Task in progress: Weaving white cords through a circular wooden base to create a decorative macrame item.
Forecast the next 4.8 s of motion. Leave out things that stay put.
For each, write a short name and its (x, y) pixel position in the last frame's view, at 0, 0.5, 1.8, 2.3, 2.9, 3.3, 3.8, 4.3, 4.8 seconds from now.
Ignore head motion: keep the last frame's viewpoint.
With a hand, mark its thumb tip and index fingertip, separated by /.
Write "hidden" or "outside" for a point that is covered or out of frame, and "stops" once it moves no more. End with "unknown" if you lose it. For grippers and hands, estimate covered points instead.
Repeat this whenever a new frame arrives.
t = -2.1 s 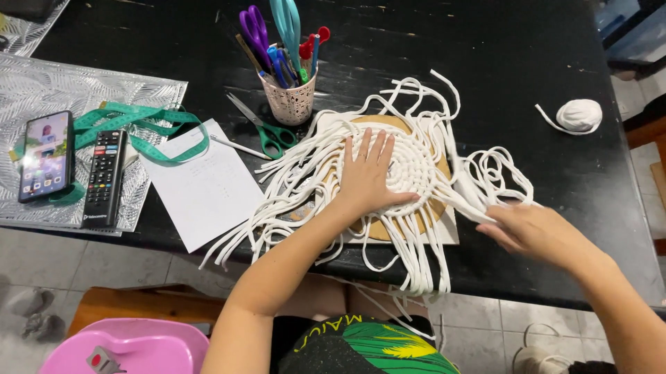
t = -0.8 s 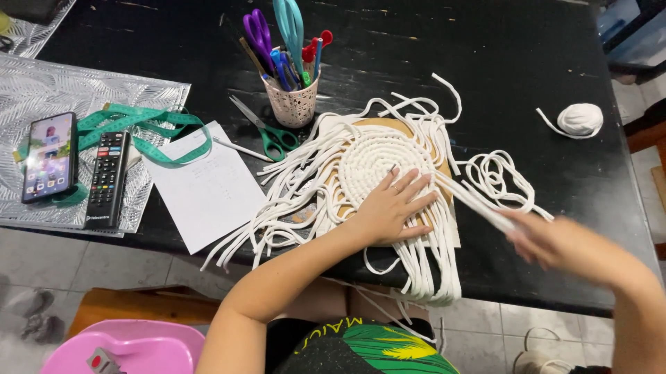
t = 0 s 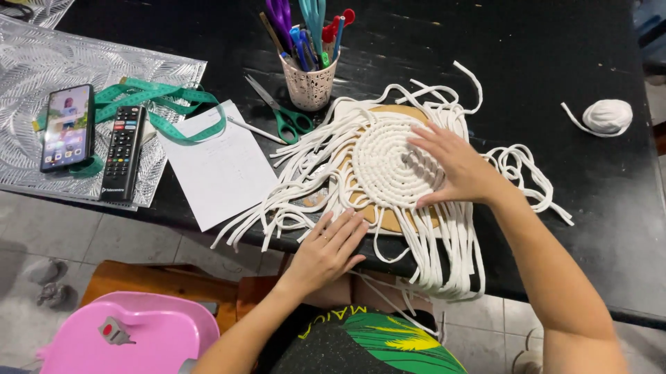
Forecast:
left hand: (367, 256)/(369, 227) (345, 242)/(338, 218) (382, 236)/(381, 233) (324, 267)/(318, 263) (370, 265)/(374, 244) (387, 244)/(396, 226) (347, 153)/(346, 149) (387, 214)/(383, 210) (360, 239)/(355, 218)
right hand: (417, 214)/(409, 143) (401, 216)/(390, 152) (392, 240)/(396, 232) (408, 235)/(406, 223) (401, 239)/(411, 238) (403, 233)/(403, 219) (402, 220)/(397, 219) (388, 229)/(395, 221) (387, 221)/(387, 219)

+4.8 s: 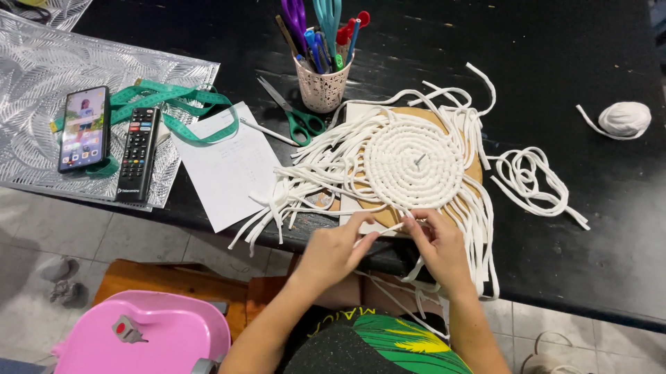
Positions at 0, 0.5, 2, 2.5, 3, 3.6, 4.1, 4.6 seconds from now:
left hand: (377, 238)/(371, 217) (383, 205)/(385, 196) (384, 216)/(385, 212) (406, 208)/(405, 199) (401, 211)/(399, 204) (383, 228)/(363, 228) (385, 203)/(380, 206) (388, 205)/(388, 205)
right hand: (404, 220)/(403, 218) (409, 227)/(423, 208) (408, 206)/(409, 201) (413, 211)/(416, 207) (413, 209)/(415, 212) (408, 210)/(414, 216) (408, 218)/(413, 207) (408, 213)/(409, 208)

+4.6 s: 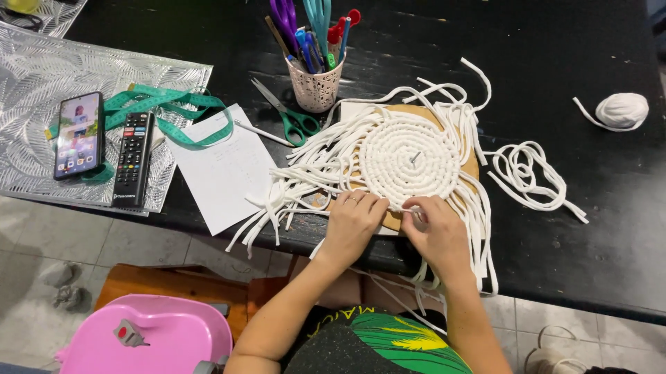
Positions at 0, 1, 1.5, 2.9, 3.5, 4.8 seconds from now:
left hand: (384, 204)/(384, 205) (393, 203)/(390, 198) (396, 244)/(395, 219) (397, 217)/(393, 212) (402, 243)/(393, 240) (396, 206)/(397, 210)
right hand: (403, 213)/(404, 207) (400, 215)/(410, 212) (403, 228)/(410, 221) (405, 221)/(407, 215) (405, 219)/(408, 213) (415, 214)/(414, 209)

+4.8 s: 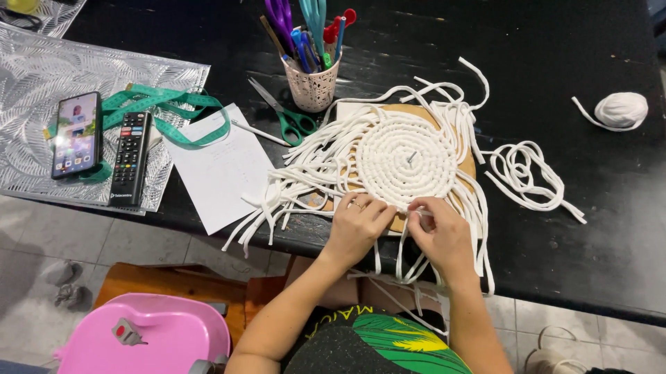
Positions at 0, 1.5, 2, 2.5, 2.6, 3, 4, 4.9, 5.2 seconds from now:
left hand: (392, 207)/(393, 210) (411, 205)/(413, 202) (402, 208)/(402, 201) (400, 231)/(392, 229) (396, 250)/(386, 250) (392, 240)/(387, 223) (382, 220)/(374, 217) (393, 211)/(393, 204) (393, 210)/(389, 204)
right hand: (411, 214)/(410, 209) (405, 218)/(432, 198) (411, 217)/(412, 211) (407, 219)/(410, 211) (407, 218)/(410, 210) (403, 219)/(409, 201) (406, 209)/(410, 210) (400, 215)/(406, 219) (400, 215)/(406, 216)

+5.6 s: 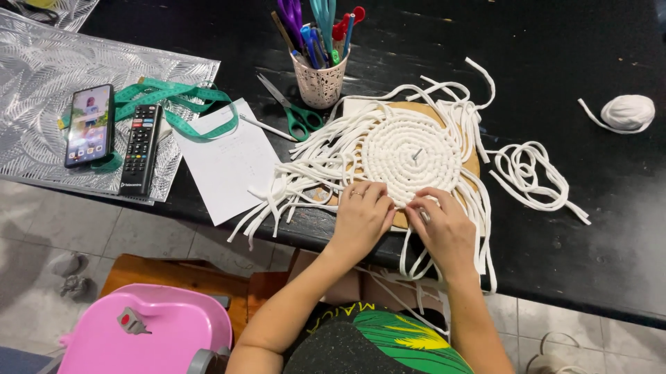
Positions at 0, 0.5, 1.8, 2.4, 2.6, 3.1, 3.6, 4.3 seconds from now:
left hand: (394, 209)/(387, 207) (406, 203)/(400, 199) (404, 176)/(396, 166) (403, 215)/(401, 209) (412, 231)/(408, 222) (404, 246)/(398, 223) (402, 205)/(398, 207) (393, 213)/(390, 218)
right hand: (409, 206)/(413, 207) (413, 209)/(420, 207) (432, 203)/(427, 203) (416, 219)/(415, 218) (418, 216)/(419, 218) (415, 212)/(416, 216) (418, 224)/(423, 213) (412, 209)/(416, 206)

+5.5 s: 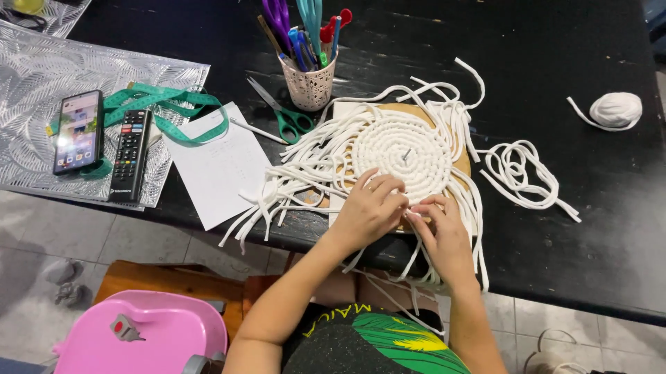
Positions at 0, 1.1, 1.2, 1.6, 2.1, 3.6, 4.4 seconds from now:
left hand: (404, 211)/(401, 205) (400, 214)/(399, 207) (392, 214)/(392, 210) (397, 212)/(396, 212) (380, 224)/(376, 224) (395, 220)/(385, 217) (402, 211)/(400, 204)

